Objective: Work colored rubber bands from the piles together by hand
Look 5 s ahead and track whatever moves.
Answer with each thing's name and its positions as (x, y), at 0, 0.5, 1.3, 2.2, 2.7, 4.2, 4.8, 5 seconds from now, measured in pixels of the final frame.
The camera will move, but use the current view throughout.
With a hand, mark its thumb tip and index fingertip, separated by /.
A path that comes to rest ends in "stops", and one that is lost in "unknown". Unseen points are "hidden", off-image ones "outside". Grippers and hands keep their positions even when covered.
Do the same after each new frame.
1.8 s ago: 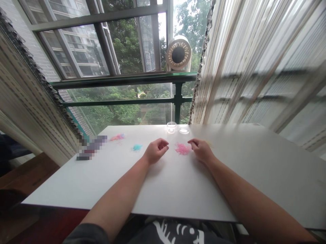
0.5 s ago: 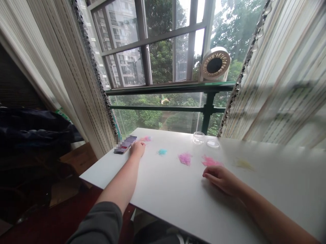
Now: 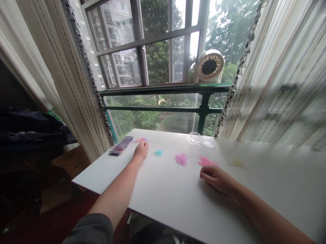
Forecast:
small pink rubber band: hidden hidden (198, 166) (201, 168) (201, 167) (201, 167) (206, 165) (214, 161)
left hand: (147, 144)/(148, 147) (192, 153)/(193, 158) (197, 165)/(197, 170) (198, 170)/(199, 170) (198, 169)/(199, 170) (199, 167)/(199, 171) (197, 164)/(198, 169) (192, 158)/(194, 162)
right hand: (201, 175)/(204, 181) (202, 177)/(204, 180) (202, 170)/(201, 167) (204, 170)/(206, 171) (207, 173)/(207, 172) (204, 171)/(205, 170) (207, 167)/(208, 168) (216, 162)/(215, 163)

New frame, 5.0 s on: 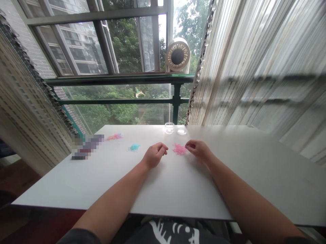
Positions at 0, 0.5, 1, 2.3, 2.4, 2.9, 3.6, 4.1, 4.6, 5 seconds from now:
small bunch of colored rubber bands: hidden hidden hidden hidden hidden (128, 141) (172, 156) stops
left hand: (165, 147)/(168, 151) (165, 147)/(167, 151) (165, 148)/(167, 152) (117, 146)/(118, 142) (118, 146)/(119, 144) (127, 142)/(129, 143) (171, 158)/(172, 156) stops
right hand: (186, 147)/(186, 149) (185, 149)/(183, 150) (186, 147)/(183, 149) (180, 158)/(178, 163) (179, 158)/(178, 163) (176, 163)/(179, 165) (176, 162)/(176, 162) (175, 157)/(176, 158) stops

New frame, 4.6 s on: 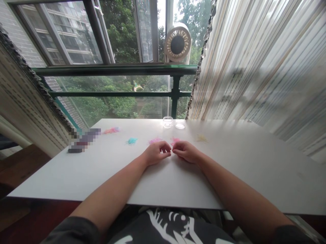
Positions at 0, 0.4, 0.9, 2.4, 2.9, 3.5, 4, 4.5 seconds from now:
left hand: (170, 155)/(170, 151) (170, 152)/(170, 150) (169, 152)/(170, 151) (169, 153)/(170, 153) (169, 153)/(170, 153) (168, 152)/(169, 152) (161, 142)/(162, 142) (168, 152)/(168, 153)

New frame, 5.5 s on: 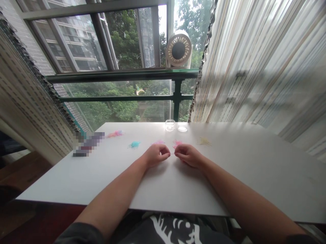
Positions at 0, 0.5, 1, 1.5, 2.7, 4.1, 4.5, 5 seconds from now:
small bunch of colored rubber bands: (172, 154) (176, 153) (176, 153) (176, 152) hidden (184, 144) hidden hidden
left hand: (168, 154)/(169, 155) (153, 146)/(153, 147) (154, 147)/(155, 148) (145, 136)/(147, 137) (167, 155)/(164, 152) (157, 140)/(155, 139) (154, 138)/(152, 137) (145, 132)/(144, 132)
right hand: (176, 155)/(176, 156) (176, 155)/(177, 156) (176, 155)/(178, 156) (176, 154)/(178, 156) (177, 152)/(175, 150) (185, 145)/(184, 146) (187, 145)/(183, 144) (187, 143)/(187, 146)

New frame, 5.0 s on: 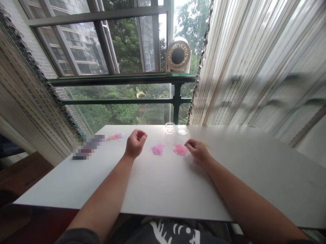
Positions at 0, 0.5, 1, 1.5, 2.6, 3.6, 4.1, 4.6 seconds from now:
right hand: (186, 146)/(186, 149) (174, 164)/(184, 165) (173, 164)/(184, 164) (173, 164)/(183, 165) (174, 164)/(177, 165) (174, 159)/(177, 160) (174, 157)/(177, 159) (176, 156)/(177, 156)

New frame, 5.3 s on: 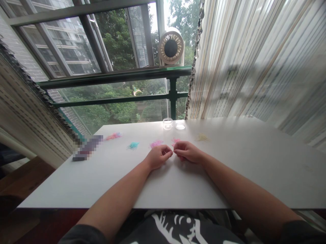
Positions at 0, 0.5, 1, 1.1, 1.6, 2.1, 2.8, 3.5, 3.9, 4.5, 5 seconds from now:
small yellow rubber band: (173, 152) (172, 152) (173, 153) (173, 152) (173, 151) (174, 151) (173, 151) (203, 135) (203, 135) hidden hidden
right hand: (174, 152)/(176, 153) (173, 155)/(174, 152) (173, 153)/(175, 154) (173, 153)/(175, 154) (174, 152)/(176, 154) (175, 152)/(177, 153) (175, 151)/(177, 152) (205, 134)/(204, 136) (205, 135)/(204, 136) (210, 130)/(206, 131) (177, 147)/(177, 151)

